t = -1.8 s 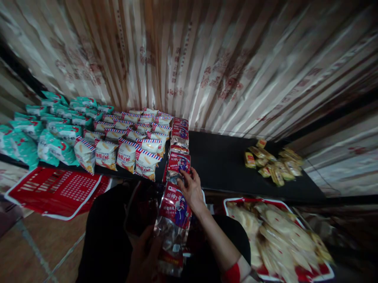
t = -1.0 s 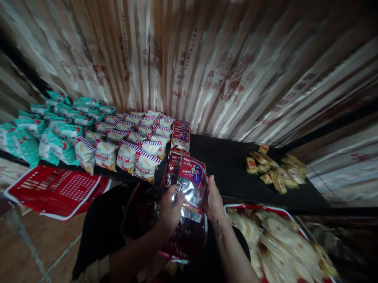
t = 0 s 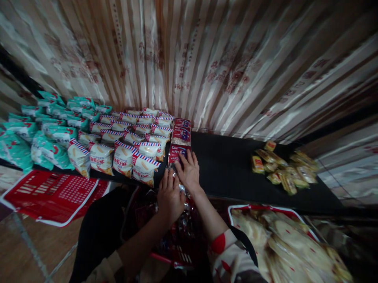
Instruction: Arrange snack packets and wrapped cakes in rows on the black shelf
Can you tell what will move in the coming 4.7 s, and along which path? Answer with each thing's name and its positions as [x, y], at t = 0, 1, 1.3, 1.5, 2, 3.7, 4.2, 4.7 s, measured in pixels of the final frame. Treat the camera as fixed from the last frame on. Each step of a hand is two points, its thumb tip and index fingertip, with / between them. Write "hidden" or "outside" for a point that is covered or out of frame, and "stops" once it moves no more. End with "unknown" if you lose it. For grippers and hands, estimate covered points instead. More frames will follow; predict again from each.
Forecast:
red and silver snack packet: [179, 173] [177, 173] [178, 178] [176, 181] [178, 173] stops
red and silver snack packet: hidden hidden hidden hidden hidden [165, 258] [183, 231] [207, 169]
left hand: [180, 191]/[179, 176] [179, 191]/[176, 174] [180, 192]/[177, 175] [174, 199]/[177, 185] [143, 196]/[146, 183] unknown
right hand: [178, 163]/[180, 155] [171, 145]/[172, 139] [173, 141]/[173, 134] [177, 145]/[176, 141] [151, 177]/[154, 172] [164, 268]/[162, 265] [184, 243]/[182, 243] [210, 174]/[207, 169]

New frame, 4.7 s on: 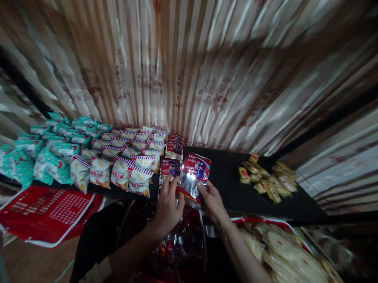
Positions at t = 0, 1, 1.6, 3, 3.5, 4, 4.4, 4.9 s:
red and silver snack packet: [194, 178] [175, 148] [175, 148] [174, 143] stops
red and silver snack packet: hidden hidden hidden hidden hidden hidden [160, 256] [190, 219]
left hand: [180, 195]/[179, 178] [179, 159]/[177, 151] [178, 156]/[176, 149] [139, 264]/[142, 259] [143, 264]/[149, 253] unknown
right hand: [197, 182]/[195, 179] [179, 144]/[180, 141] [179, 144]/[177, 143] [142, 267]/[136, 262] outside/[141, 271] outside/[145, 279] [159, 274]/[155, 255] [190, 236]/[184, 234]

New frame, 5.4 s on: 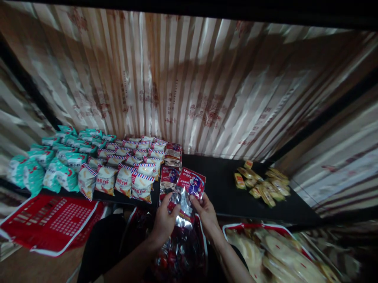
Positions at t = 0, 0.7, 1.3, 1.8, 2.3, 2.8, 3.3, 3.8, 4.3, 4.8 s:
red and silver snack packet: [188, 193] [175, 163] [172, 166] [173, 166] [173, 166] [173, 160] stops
red and silver snack packet: hidden hidden hidden hidden hidden hidden hidden [149, 266] [160, 261] [170, 248]
left hand: [176, 204]/[172, 193] [175, 179]/[178, 169] [172, 175]/[174, 166] [172, 175]/[174, 167] [172, 176]/[176, 169] [177, 236]/[188, 234] [147, 263]/[153, 251] unknown
right hand: [192, 196]/[192, 192] [179, 157]/[182, 153] [176, 158]/[177, 155] [170, 158]/[171, 154] [172, 158]/[171, 156] [190, 197]/[186, 192] [156, 270]/[151, 258] [159, 265]/[155, 263] [176, 250]/[161, 251] [176, 255]/[173, 241]

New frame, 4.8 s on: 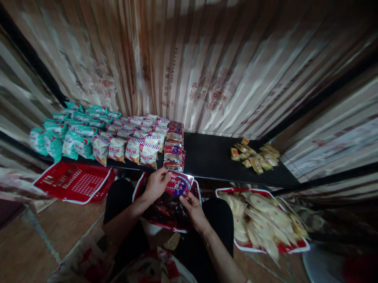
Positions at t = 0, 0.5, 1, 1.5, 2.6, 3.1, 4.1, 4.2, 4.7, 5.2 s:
red and silver snack packet: [175, 193] [185, 164] [176, 144] [175, 144] [175, 144] [175, 146] [175, 142] stops
left hand: [170, 174]/[171, 177] [179, 179]/[178, 172] [176, 154]/[174, 155] [174, 151]/[171, 152] [173, 160]/[174, 153] [173, 159]/[176, 154] [174, 194]/[179, 195] [170, 206]/[174, 208] [151, 204]/[154, 205] [159, 199]/[158, 201]
right hand: [181, 197]/[178, 190] [192, 163]/[192, 159] [182, 141]/[184, 140] [183, 141]/[182, 140] [171, 142]/[173, 137] [171, 142]/[172, 137] [182, 174]/[179, 168] [179, 188]/[176, 183] [160, 212]/[156, 206] [166, 213]/[163, 205]

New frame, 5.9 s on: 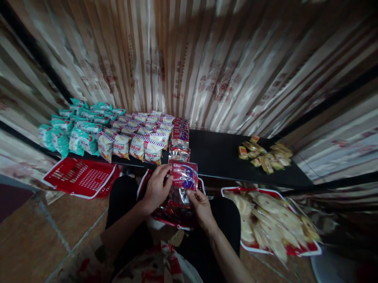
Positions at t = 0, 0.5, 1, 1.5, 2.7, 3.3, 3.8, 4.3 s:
red and silver snack packet: [182, 185] [188, 176] [182, 155] stops
left hand: [171, 177]/[174, 168] [179, 187]/[176, 173] [175, 164]/[172, 154] [174, 161]/[173, 152] [176, 162]/[175, 155] [181, 163]/[178, 153] stops
right hand: [187, 192]/[185, 191] [193, 178]/[192, 174] [187, 155]/[189, 151] [186, 154]/[190, 148] [175, 147]/[177, 140] [175, 137]/[176, 132] [176, 134]/[175, 131] [175, 134]/[176, 131]

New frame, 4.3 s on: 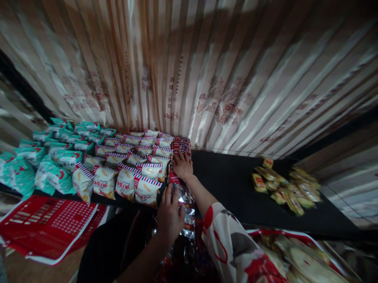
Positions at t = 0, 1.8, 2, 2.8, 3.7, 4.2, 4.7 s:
red and silver snack packet: [181, 189] [180, 198] stops
red and silver snack packet: hidden outside outside [181, 266] [182, 205] [179, 204] [180, 202]
left hand: [180, 205]/[178, 189] outside/[168, 276] unknown
right hand: [174, 160]/[174, 155] outside outside [197, 281]/[188, 257] [190, 206]/[190, 197] [188, 204]/[192, 192] [190, 203]/[195, 191]

